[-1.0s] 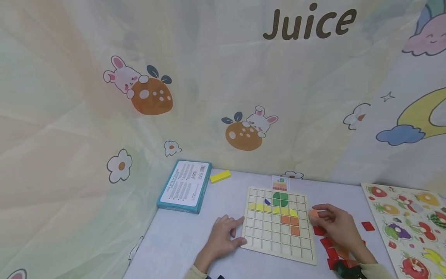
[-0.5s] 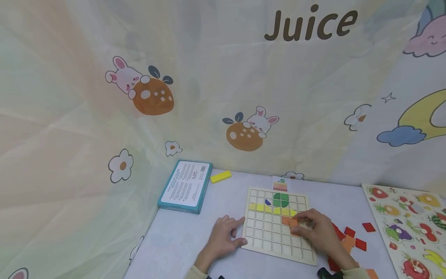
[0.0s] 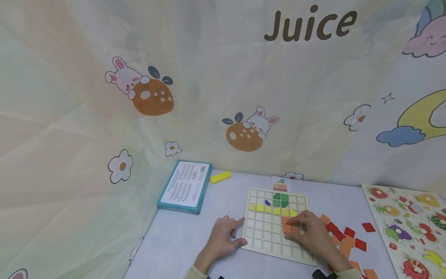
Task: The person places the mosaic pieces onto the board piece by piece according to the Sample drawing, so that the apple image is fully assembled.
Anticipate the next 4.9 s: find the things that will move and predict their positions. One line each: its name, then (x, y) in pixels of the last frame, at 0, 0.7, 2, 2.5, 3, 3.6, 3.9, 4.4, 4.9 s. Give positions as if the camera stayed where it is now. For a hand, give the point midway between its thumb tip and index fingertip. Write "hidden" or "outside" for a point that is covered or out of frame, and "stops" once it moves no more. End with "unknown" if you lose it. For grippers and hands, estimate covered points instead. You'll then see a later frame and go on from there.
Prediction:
orange square tile: (325, 220) (325, 220) (325, 218) (309, 211) (282, 216) (276, 218) stops
right hand: (287, 230) (288, 231) (325, 217) (312, 213) (284, 218) (278, 221) (279, 221) (280, 220) (323, 228)

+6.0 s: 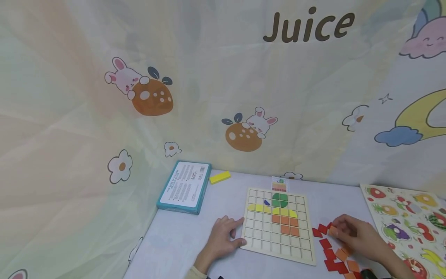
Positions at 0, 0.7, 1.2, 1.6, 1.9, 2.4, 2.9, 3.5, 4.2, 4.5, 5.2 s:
orange square tile: (333, 231) (295, 221) (276, 228) stops
orange square tile: (350, 243) (350, 243) (350, 243) (350, 243) (350, 243) (350, 243) (352, 243) (352, 244) (345, 235) (320, 228) (274, 218)
right hand: (334, 231) (298, 222) (278, 230) (278, 229) (279, 229) (301, 226) (350, 239) (351, 244) (345, 232) (321, 227) (277, 219)

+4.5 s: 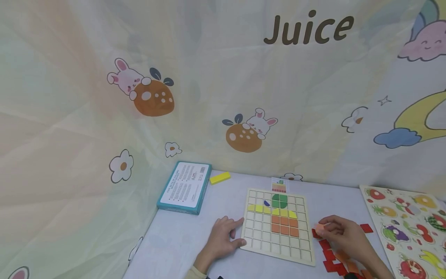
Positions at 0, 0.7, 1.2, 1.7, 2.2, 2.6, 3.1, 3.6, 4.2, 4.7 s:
orange square tile: (319, 229) (274, 218) (267, 218) stops
orange square tile: (340, 255) (340, 255) (340, 255) (340, 255) (340, 255) (340, 255) (339, 255) (335, 250) (301, 226) (268, 225)
right hand: (321, 228) (276, 219) (269, 219) (269, 219) (302, 225) (336, 248) (337, 255) (335, 248) (301, 227) (269, 226)

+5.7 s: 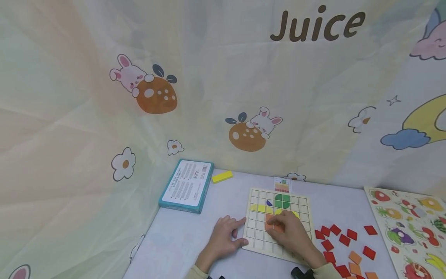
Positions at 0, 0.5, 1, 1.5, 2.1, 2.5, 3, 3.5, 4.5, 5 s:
orange square tile: (355, 257) (355, 258) (355, 258) (356, 259) (311, 227) (279, 215) (262, 216) stops
right hand: (269, 229) (317, 234) (355, 260) (352, 259) (314, 227) (281, 217) (264, 218) (263, 219) (342, 260) unknown

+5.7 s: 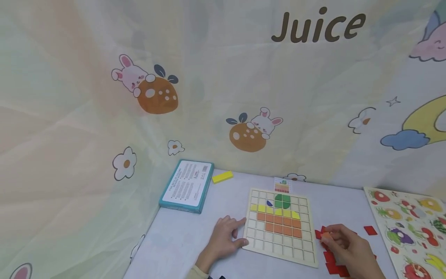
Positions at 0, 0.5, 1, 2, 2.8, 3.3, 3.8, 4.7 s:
orange square tile: (326, 236) (277, 222) (262, 224) stops
orange square tile: hidden hidden hidden hidden hidden hidden (347, 271) (267, 220)
right hand: (325, 234) (278, 225) (262, 227) (267, 229) unknown

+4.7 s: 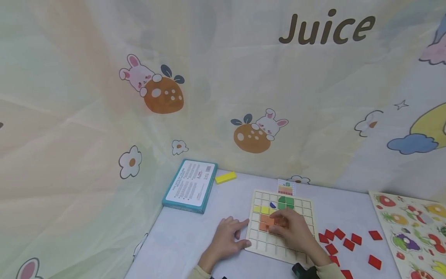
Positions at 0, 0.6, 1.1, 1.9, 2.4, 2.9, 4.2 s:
orange square tile: (270, 222) (256, 217) stops
orange square tile: hidden hidden hidden hidden hidden (369, 274) (257, 224)
right hand: (272, 224) (257, 218) (258, 218) (341, 253) unknown

